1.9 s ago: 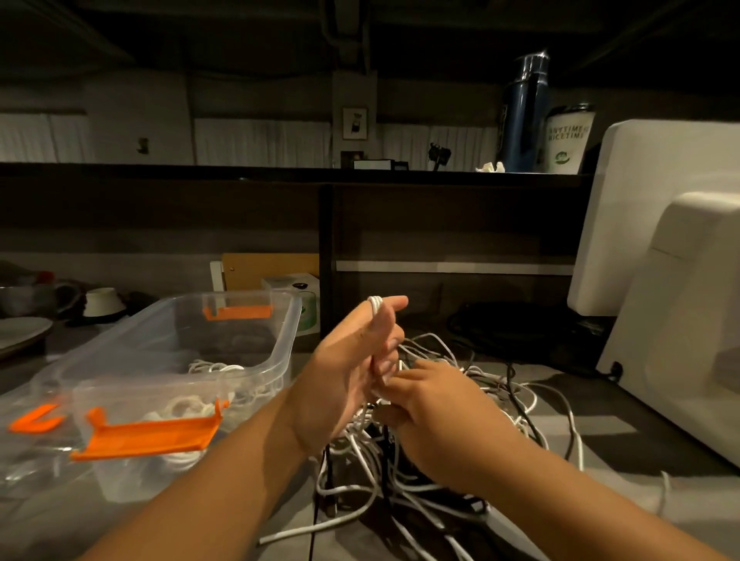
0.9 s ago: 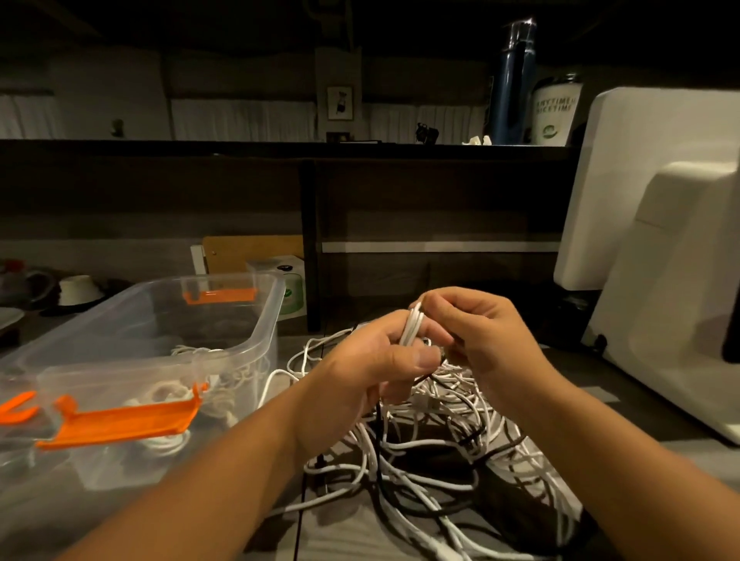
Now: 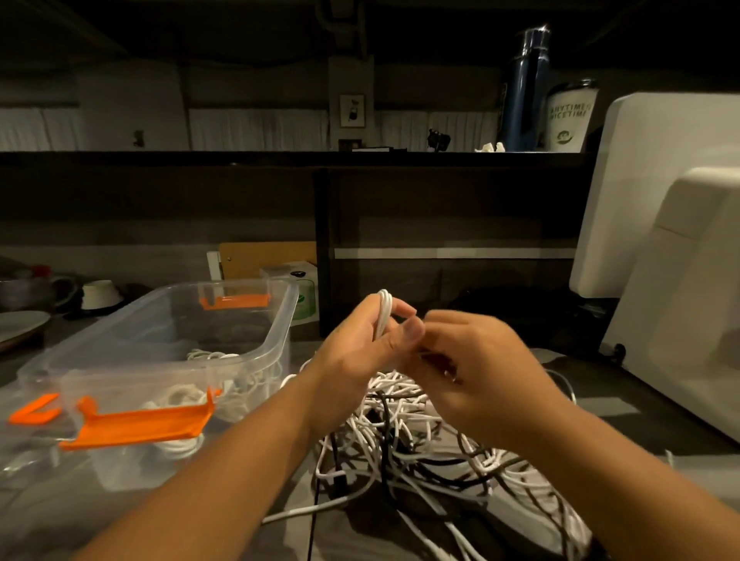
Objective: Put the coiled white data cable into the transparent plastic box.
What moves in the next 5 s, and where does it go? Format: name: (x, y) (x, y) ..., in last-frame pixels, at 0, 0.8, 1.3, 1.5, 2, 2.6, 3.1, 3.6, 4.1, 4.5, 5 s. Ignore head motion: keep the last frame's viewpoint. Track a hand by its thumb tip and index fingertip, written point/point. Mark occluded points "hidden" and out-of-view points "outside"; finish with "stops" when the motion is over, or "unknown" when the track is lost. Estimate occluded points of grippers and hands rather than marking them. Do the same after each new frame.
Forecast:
white data cable: (383, 315) (428, 351) (404, 311) (383, 301) (374, 303) (408, 352) (416, 343) (372, 289) (394, 319) (388, 328) (404, 338)
left hand: (433, 319)/(423, 315) (471, 398)/(474, 367) (413, 345)/(455, 329) (404, 332)/(432, 309) (430, 337)/(409, 300) (464, 396)/(450, 358) (451, 400)/(458, 364) (391, 315)/(423, 287) (447, 361)/(428, 325) (448, 390)/(408, 353) (443, 398)/(432, 357)
right hand: (401, 363)/(397, 367) (463, 284)/(456, 301) (396, 352)/(380, 373) (374, 388)/(371, 404) (382, 379)/(382, 391) (435, 314)/(438, 329) (441, 307)/(429, 319) (368, 396)/(372, 406) (405, 389)/(397, 391) (426, 330)/(412, 334) (445, 303)/(433, 296)

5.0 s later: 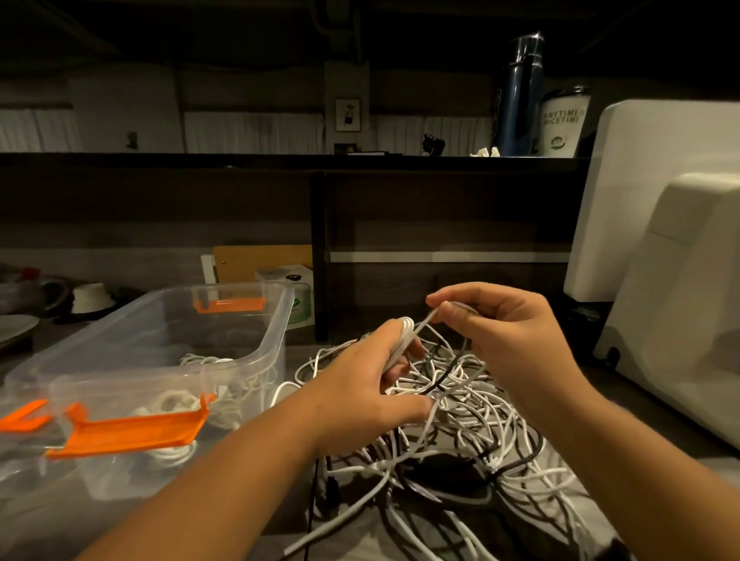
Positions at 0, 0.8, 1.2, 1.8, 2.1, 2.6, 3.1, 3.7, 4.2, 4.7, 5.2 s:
white data cable: (400, 342) (377, 290) (383, 312) (381, 330) (376, 295) (408, 356) (399, 359) (389, 335) (414, 341) (375, 338) (400, 355)
left hand: (440, 403)/(428, 361) (376, 287)/(406, 318) (431, 337)/(414, 319) (407, 387)/(407, 338) (355, 289)/(374, 327) (395, 318)/(401, 370) (391, 329)/(382, 321) (357, 312)/(364, 321) (380, 310)/(381, 324) (347, 313)/(351, 323) (392, 321)/(393, 338)
right hand: (442, 307)/(430, 299) (367, 388)/(358, 398) (362, 389)/(365, 403) (404, 329)/(387, 368) (422, 375)/(420, 391) (402, 328)/(380, 333) (407, 333)/(394, 356) (420, 327)/(400, 348) (406, 350)/(403, 362) (385, 372)/(380, 378) (413, 329)/(408, 336)

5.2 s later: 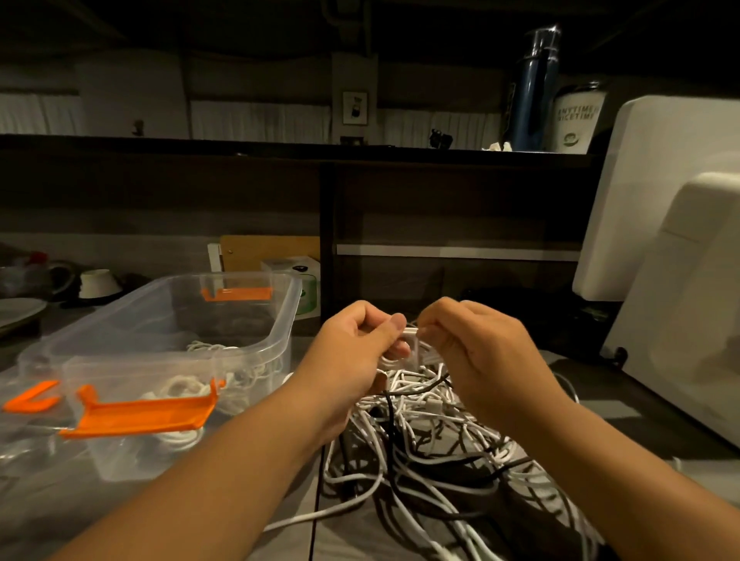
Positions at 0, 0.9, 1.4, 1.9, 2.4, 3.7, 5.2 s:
white data cable: (408, 348) (427, 378) (410, 325) (402, 353) (479, 404) (417, 358) (427, 366)
left hand: (401, 314)/(401, 332) (421, 391)/(441, 384) (396, 329)/(397, 320) (413, 354)/(418, 346) (453, 406)/(468, 389) (416, 355)/(422, 345) (426, 389)/(415, 366)
right hand: (423, 322)/(417, 329) (425, 335)/(430, 341) (407, 347)/(420, 384) (418, 339)/(408, 350) (452, 321)/(453, 321) (428, 334)/(421, 340) (430, 331)/(427, 329)

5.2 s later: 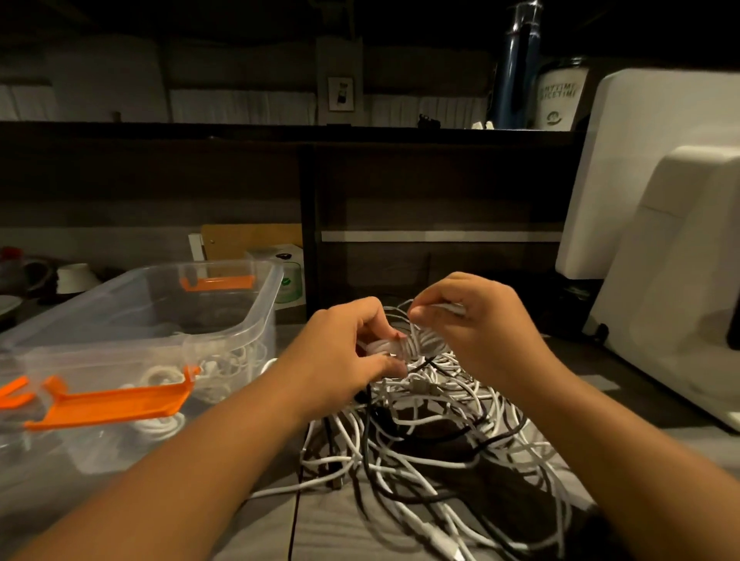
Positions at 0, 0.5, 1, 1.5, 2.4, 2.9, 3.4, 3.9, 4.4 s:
white data cable: (409, 346) (416, 347) (373, 298) (376, 315) (396, 327) (391, 326) (386, 320) (388, 331) (385, 328)
left hand: (409, 369)/(396, 346) (411, 363)/(415, 326) (367, 305)/(376, 288) (378, 323)/(381, 309) (403, 339)/(403, 324) (413, 335)/(393, 324) (400, 330)/(393, 317) (396, 344)/(402, 318) (405, 339)/(411, 310)
right hand: (411, 312)/(409, 309) (413, 313)/(409, 325) (394, 326)/(372, 322) (393, 325)/(390, 307) (402, 327)/(404, 333) (393, 302)/(407, 324) (399, 308)/(409, 324) (397, 318)/(411, 331) (397, 316)/(401, 322)

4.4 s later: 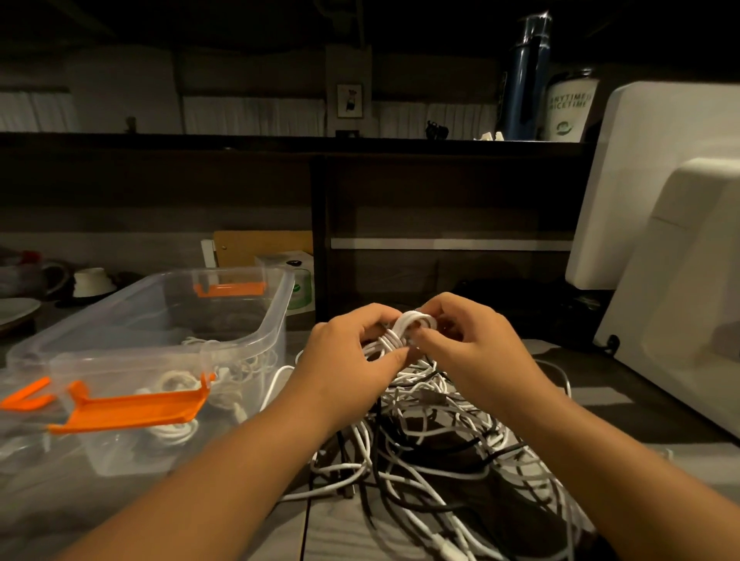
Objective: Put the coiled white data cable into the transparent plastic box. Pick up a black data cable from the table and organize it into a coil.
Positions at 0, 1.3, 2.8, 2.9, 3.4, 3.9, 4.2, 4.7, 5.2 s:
white data cable: (394, 337) (413, 263) (212, 343) stops
black data cable: (405, 446) (405, 446) (405, 446) (405, 446) (405, 446) (405, 446) (392, 416) (406, 386) (366, 371)
left hand: (414, 348)/(420, 320) (395, 256)/(375, 242) (223, 282)/(206, 278) (247, 275)/(229, 271) (376, 307)/(390, 295) (373, 354)/(392, 352) (355, 364)/(387, 354) (407, 317)/(409, 362) (353, 296)/(370, 312)
right hand: (407, 325)/(411, 331) (447, 262)/(453, 258) (254, 275)/(246, 276) (267, 269)/(264, 272) (382, 295)/(389, 297) (402, 380)/(390, 376) (381, 405)/(360, 384) (418, 322)/(414, 330) (379, 346)/(385, 340)

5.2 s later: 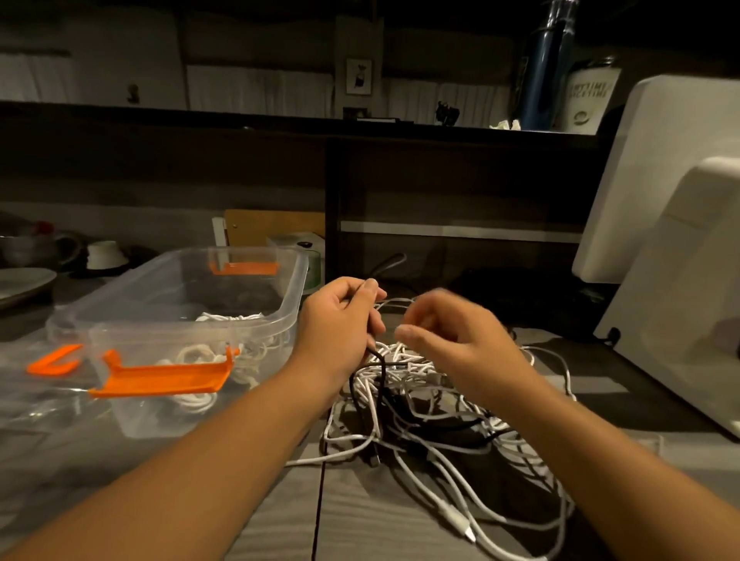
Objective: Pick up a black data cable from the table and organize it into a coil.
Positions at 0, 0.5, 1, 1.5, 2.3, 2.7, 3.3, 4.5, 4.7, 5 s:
black data cable: (379, 353) (413, 323) (413, 305) (398, 348) (418, 311) (400, 326) (377, 333) (425, 334) (409, 306) (381, 292)
left hand: (368, 281)/(383, 298) (397, 289)/(416, 318) (394, 309)/(399, 315) (373, 290)/(376, 320) (390, 274)/(416, 301) (376, 278)/(410, 287) (391, 272)/(409, 270) (449, 301)/(467, 320) (414, 264)/(457, 317) (386, 244)/(424, 262)
right hand: (393, 330)/(398, 324) (415, 305)/(406, 314) (427, 298)/(444, 293) (413, 339)/(443, 370) (424, 306)/(421, 327) (393, 332)/(393, 353) (381, 370)/(369, 356) (460, 296)/(432, 288) (421, 306)/(399, 308) (379, 356)/(372, 340)

